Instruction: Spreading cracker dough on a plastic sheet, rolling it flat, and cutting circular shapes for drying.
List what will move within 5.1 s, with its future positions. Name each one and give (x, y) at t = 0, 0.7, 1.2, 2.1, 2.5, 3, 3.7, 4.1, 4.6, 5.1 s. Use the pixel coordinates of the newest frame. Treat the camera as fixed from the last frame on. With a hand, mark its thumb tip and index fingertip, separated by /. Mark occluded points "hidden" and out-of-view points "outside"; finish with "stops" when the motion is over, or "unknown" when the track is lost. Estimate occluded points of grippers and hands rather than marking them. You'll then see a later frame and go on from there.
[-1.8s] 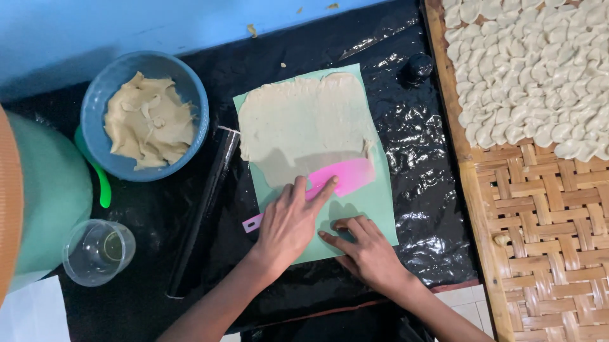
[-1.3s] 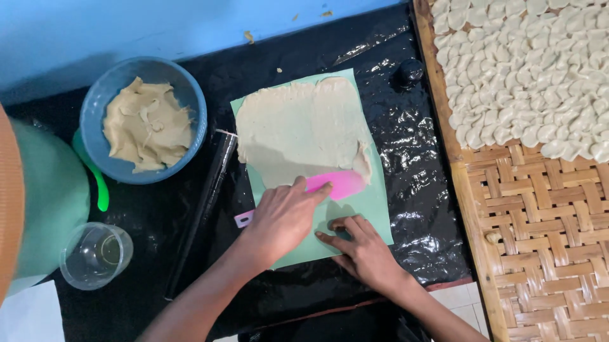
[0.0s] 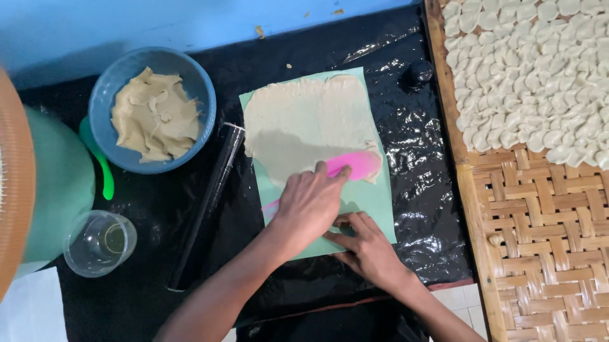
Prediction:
pink plastic spatula: (322, 182) (318, 202) (316, 192) (329, 176) (320, 184) (222, 154) (125, 115) (140, 96) (153, 123) (271, 212)
left hand: (324, 196)/(340, 162) (327, 212)/(334, 184) (327, 202)/(330, 174) (343, 186)/(340, 172) (335, 196)/(338, 173) (228, 172)/(229, 134) (142, 104)/(131, 100) (168, 85)/(162, 83) (156, 102)/(154, 107) (280, 212)/(282, 184)
right hand: (336, 256)/(328, 236) (331, 251)/(328, 237) (332, 251)/(330, 238) (330, 253)/(326, 238) (333, 257)/(327, 239) (327, 257)/(313, 229) (200, 129)/(227, 81) (211, 130)/(226, 81) (207, 128)/(222, 84) (333, 265)/(333, 232)

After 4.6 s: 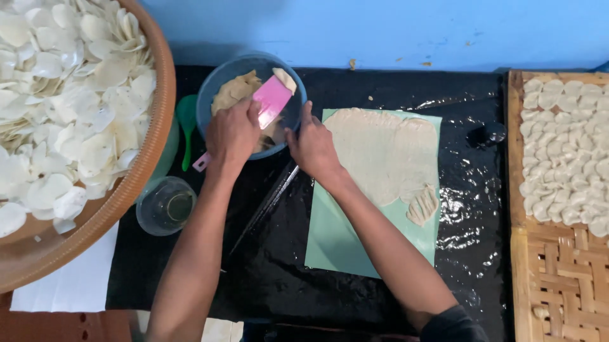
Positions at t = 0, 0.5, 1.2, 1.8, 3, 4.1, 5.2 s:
pink plastic spatula: (247, 120) (335, 220) (342, 228) (348, 224) (345, 229) (245, 117) (253, 120)
black rolling pin: (265, 204) (265, 204) (265, 204) (265, 204) (265, 204) (265, 204) (387, 211)
left hand: (258, 104)/(252, 107) (340, 224)/(348, 199) (344, 241)/(357, 211) (352, 237)/(366, 209) (349, 244)/(364, 220) (258, 133)/(245, 123) (392, 228)/(405, 206)
right hand: (288, 135)/(311, 102) (378, 288)/(385, 255) (392, 283)/(387, 265) (393, 282)/(388, 262) (390, 285)/(387, 265) (390, 285)/(385, 264) (478, 215)/(476, 202)

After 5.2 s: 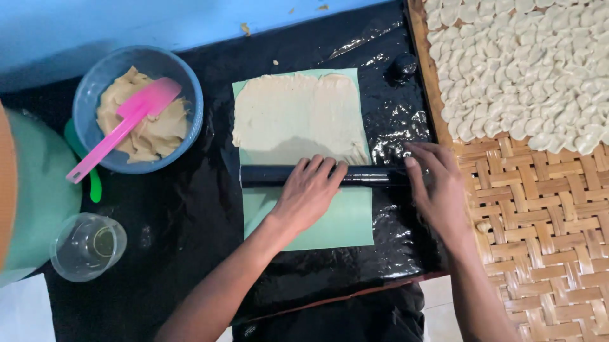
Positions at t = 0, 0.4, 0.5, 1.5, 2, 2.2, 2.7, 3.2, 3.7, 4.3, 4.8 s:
black rolling pin: (325, 176) (324, 161) (322, 151) (306, 176) (316, 179) (319, 170) (317, 139) (309, 163) (311, 180) (308, 200) (312, 140)
left hand: (335, 191)/(342, 167) (346, 171)/(339, 128) (349, 146)/(336, 104) (295, 199)/(312, 166) (320, 193)/(326, 172) (322, 184)/(324, 157) (325, 113)/(303, 78) (321, 178)/(307, 138) (310, 211)/(307, 173) (307, 215)/(306, 190) (322, 121)/(300, 84)
right hand: (410, 159)/(407, 145) (384, 151)/(398, 124) (381, 133)/(398, 105) (362, 215)/(378, 181) (384, 176)/(384, 158) (375, 163)/(383, 132) (373, 98)/(385, 74) (368, 173)/(393, 140) (368, 219)/(387, 185) (377, 199)/(382, 181) (367, 110)/(373, 86)

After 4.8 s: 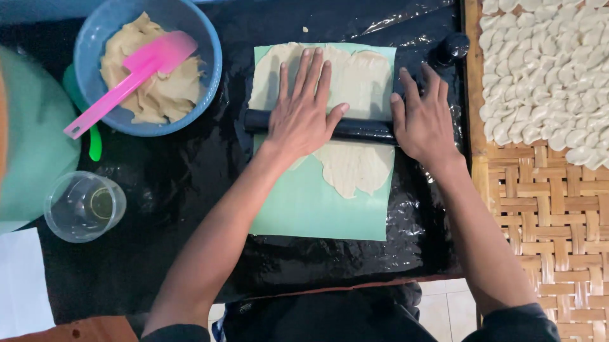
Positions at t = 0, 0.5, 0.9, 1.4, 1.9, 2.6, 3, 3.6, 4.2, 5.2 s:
black rolling pin: (333, 127) (323, 157) (322, 175) (322, 206) (322, 169) (317, 160) (319, 183) (319, 216) (322, 150) (321, 197)
left hand: (344, 106)/(324, 63) (329, 173)/(316, 128) (320, 209)/(312, 166) (313, 218)/(313, 198) (333, 176)/(321, 135) (321, 151)/(309, 115) (316, 203)/(308, 162) (315, 231)/(314, 204) (330, 151)/(317, 114) (310, 204)/(317, 185)
right hand: (396, 98)/(405, 71) (377, 171)/(407, 136) (372, 214)/(395, 181) (390, 211)/(395, 203) (389, 149)/(395, 118) (390, 142)/(407, 107) (382, 197)/(405, 162) (405, 229)/(417, 196) (380, 108)/(405, 72) (358, 256)/(355, 238)

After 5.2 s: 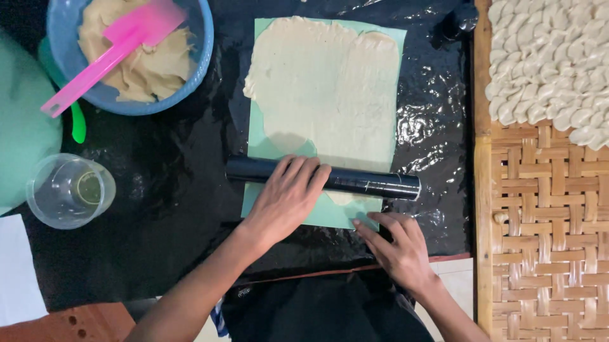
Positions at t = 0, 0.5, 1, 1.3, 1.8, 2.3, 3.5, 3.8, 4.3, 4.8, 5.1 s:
pink plastic spatula: (115, 55) (115, 55) (115, 55) (115, 55) (115, 55) (112, 46) (155, 52) (155, 75) (269, 168) (275, 164) (264, 175)
black rolling pin: (324, 178) (328, 138) (319, 153) (319, 179) (236, 134) (215, 125) stops
green plastic sheet with dough: (323, 123) (321, 98) (323, 105) stops
left hand: (311, 186)/(320, 166) (326, 152)/(330, 120) (333, 180)/(326, 132) (313, 204)/(322, 174) (249, 156)/(220, 134) (132, 56)/(99, 33) (169, 44)/(164, 43) (153, 66)/(153, 53) (262, 178)/(263, 164) (272, 178)/(290, 146) (258, 192)/(284, 149)
right hand: (360, 239)/(359, 221) (409, 158)/(405, 141) (386, 141)/(402, 103) (386, 203)/(398, 168) (407, 198)/(422, 174) (420, 192)/(445, 174) (211, 56)/(218, 40) (220, 74)/(235, 24) (361, 227)/(335, 206) (351, 213)/(338, 194) (353, 214)/(340, 195)

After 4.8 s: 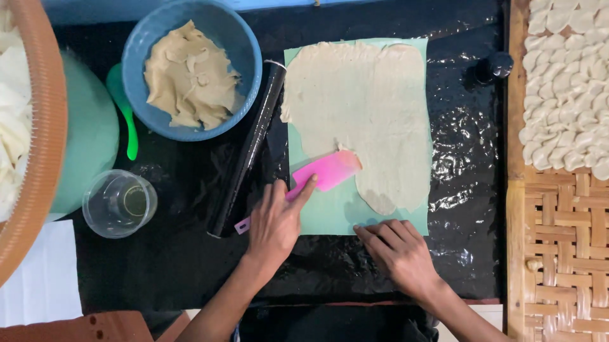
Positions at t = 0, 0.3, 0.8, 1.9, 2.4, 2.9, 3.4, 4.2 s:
pink plastic spatula: (300, 190) (289, 200) (299, 200) (300, 203) (301, 197) (300, 213) (303, 197) (174, 95)
left hand: (295, 204)/(316, 175) (281, 216)/(309, 178) (300, 215)/(315, 177) (305, 219)/(320, 178) (307, 209)/(316, 173) (309, 229)/(321, 189) (306, 215)/(319, 172) (254, 175)/(233, 165)

